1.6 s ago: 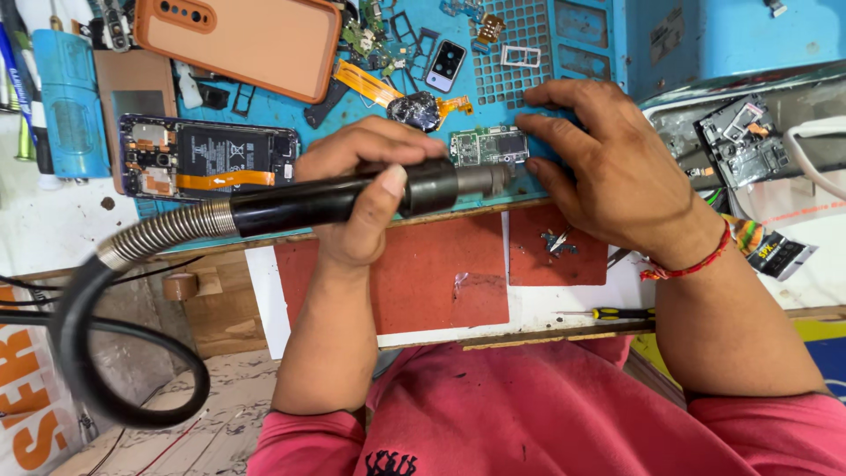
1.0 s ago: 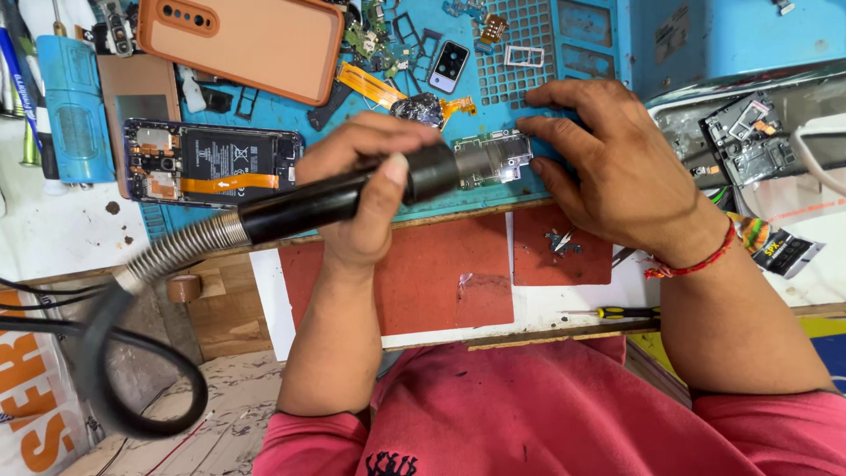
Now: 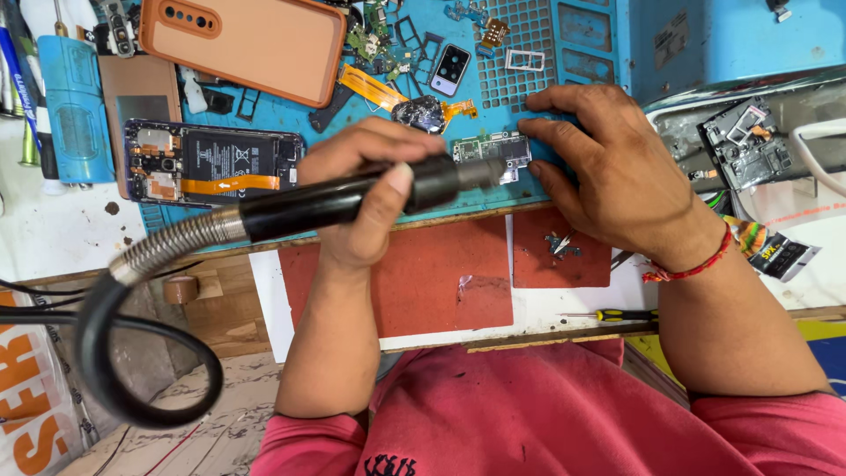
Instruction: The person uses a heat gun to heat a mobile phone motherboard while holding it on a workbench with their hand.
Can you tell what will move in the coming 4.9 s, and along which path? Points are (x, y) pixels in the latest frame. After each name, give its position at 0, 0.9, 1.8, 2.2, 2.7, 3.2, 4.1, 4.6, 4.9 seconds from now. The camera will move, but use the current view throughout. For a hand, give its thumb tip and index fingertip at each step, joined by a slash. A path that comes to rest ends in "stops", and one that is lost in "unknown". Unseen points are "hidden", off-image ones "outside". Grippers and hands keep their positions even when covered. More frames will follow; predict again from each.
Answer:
black heat gun with hose: (326, 204) (318, 202) (308, 199) (297, 202) (313, 198) (334, 205) (318, 209) (316, 202) (308, 202)
left hand: (400, 167)/(410, 153) (391, 169)/(406, 155) (374, 155)/(390, 142) (364, 152)/(380, 139) (379, 155)/(393, 136) (407, 171)/(416, 153) (403, 173)/(410, 153) (394, 165)/(406, 145) (391, 160)/(403, 146)
right hand: (537, 167)/(526, 125) (535, 166)/(524, 125) (590, 137)/(558, 118) (537, 168)/(531, 119) (531, 171)/(523, 123) (536, 167)/(522, 123) (544, 168)/(528, 134) (542, 167)/(528, 132) (537, 170)/(524, 131)

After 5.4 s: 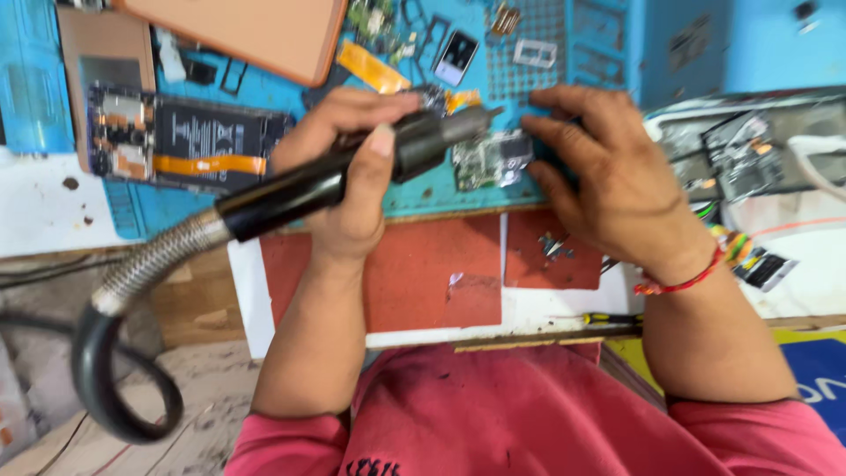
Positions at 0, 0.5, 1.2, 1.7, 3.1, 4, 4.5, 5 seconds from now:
black heat gun with hose: (304, 189) (301, 186) (310, 190) (326, 193) (323, 197) (313, 197) stops
left hand: (390, 144)/(401, 130) (385, 146)/(400, 136) (400, 146)/(407, 129) (413, 158)/(422, 139) (412, 165)/(418, 146) (402, 163)/(411, 145) (404, 170)/(413, 148) (406, 159)/(412, 138)

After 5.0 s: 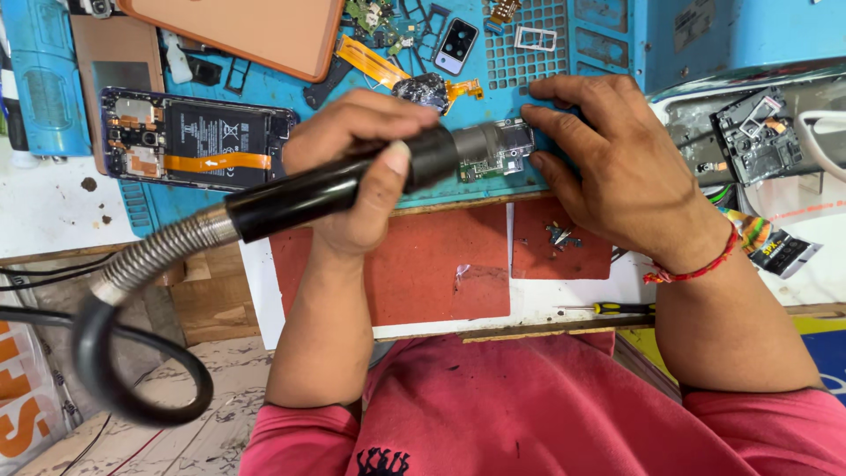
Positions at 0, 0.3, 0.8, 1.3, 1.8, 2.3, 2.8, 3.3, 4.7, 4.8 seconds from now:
left hand: (408, 152)/(415, 131) (392, 149)/(405, 135) (394, 150)/(405, 129) (400, 160)/(412, 142) (401, 164)/(415, 144) (387, 154)/(400, 136) (393, 150)/(404, 130) (394, 152)/(407, 135) (398, 158)/(409, 140) (403, 157)/(407, 137)
right hand: (539, 160)/(528, 111) (539, 160)/(528, 111) (536, 161)/(525, 111) (535, 161)/(523, 111) (536, 163)/(525, 114) (534, 162)/(522, 113) (534, 163)/(522, 114) (534, 163)/(526, 114) (551, 166)/(543, 121) (548, 165)/(538, 120)

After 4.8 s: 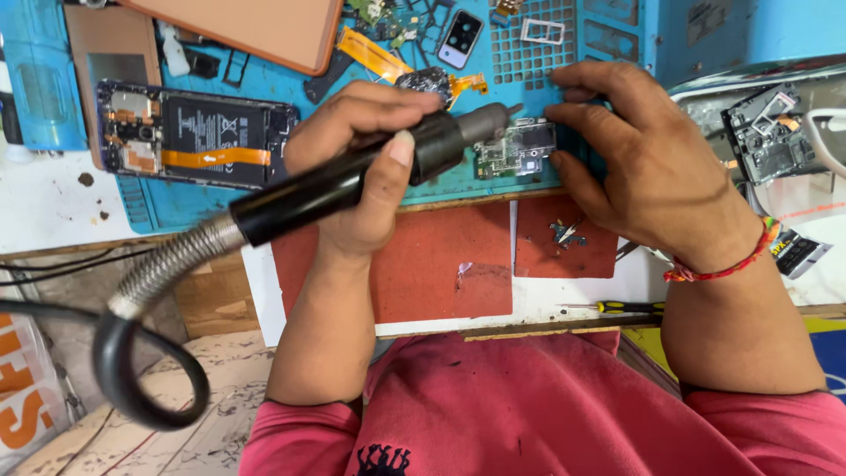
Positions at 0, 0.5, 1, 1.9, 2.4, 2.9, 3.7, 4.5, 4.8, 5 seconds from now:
left hand: (412, 148)/(416, 127) (407, 145)/(417, 124) (423, 158)/(430, 143) (418, 151)/(424, 134) (406, 138)/(413, 117) (403, 143)/(415, 125) (415, 154)/(426, 135) (410, 145)/(419, 134) (421, 150)/(429, 132) (414, 145)/(422, 127)

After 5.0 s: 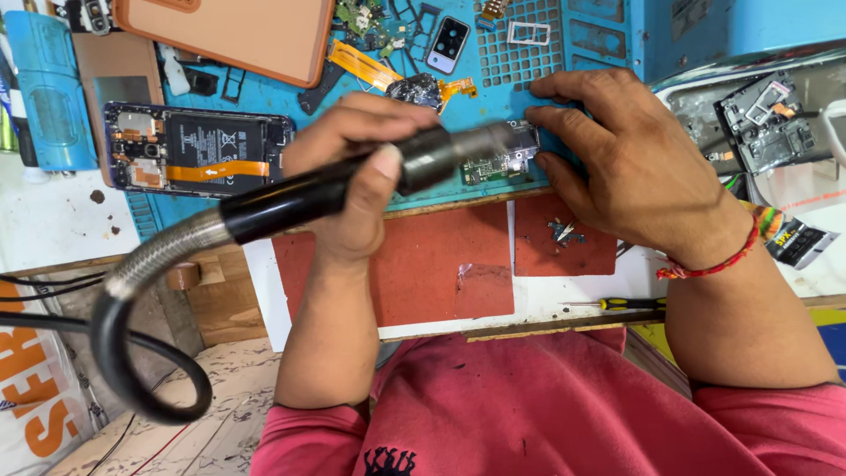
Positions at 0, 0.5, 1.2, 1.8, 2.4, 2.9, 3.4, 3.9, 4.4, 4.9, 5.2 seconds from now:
black heat gun with hose: (309, 197) (327, 198) (303, 200) (315, 202) (312, 198) (315, 200) (322, 208) (309, 203) (330, 201) stops
left hand: (396, 158)/(407, 139) (415, 172)/(422, 152) (394, 164)/(405, 144) (408, 162)/(413, 140) (400, 158)/(409, 136) (400, 169)/(412, 148) (409, 177)/(419, 152) (403, 159)/(408, 137) (417, 167)/(423, 143) (416, 165)/(419, 142) (416, 172)/(422, 149)

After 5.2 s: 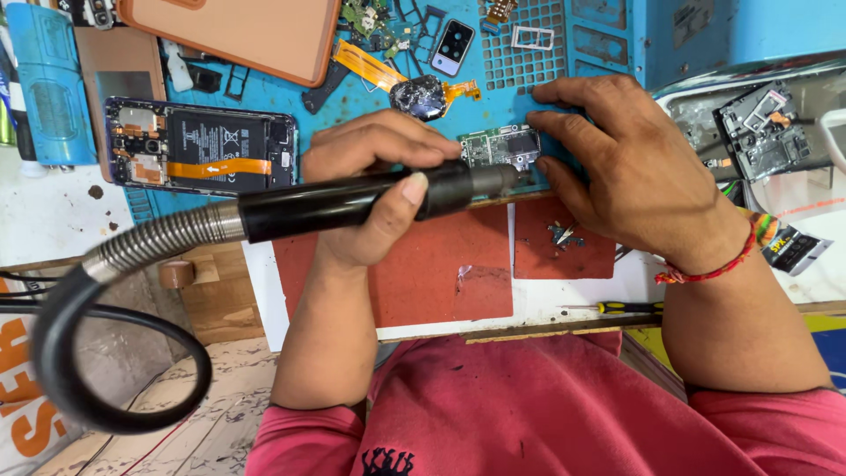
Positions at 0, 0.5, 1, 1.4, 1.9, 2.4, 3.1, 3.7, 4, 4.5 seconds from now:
black heat gun with hose: (330, 205) (304, 204) (324, 199) (318, 207) (324, 201) (326, 205) (326, 202) (326, 202) (320, 203) (299, 194)
left hand: (421, 173)/(426, 150) (398, 163)/(409, 140) (413, 167)/(419, 144) (415, 164)/(418, 142) (413, 169)/(419, 146) (413, 170)/(420, 147) (416, 165)/(422, 142) (407, 173)/(421, 149) (402, 173)/(416, 149) (381, 156)/(399, 140)

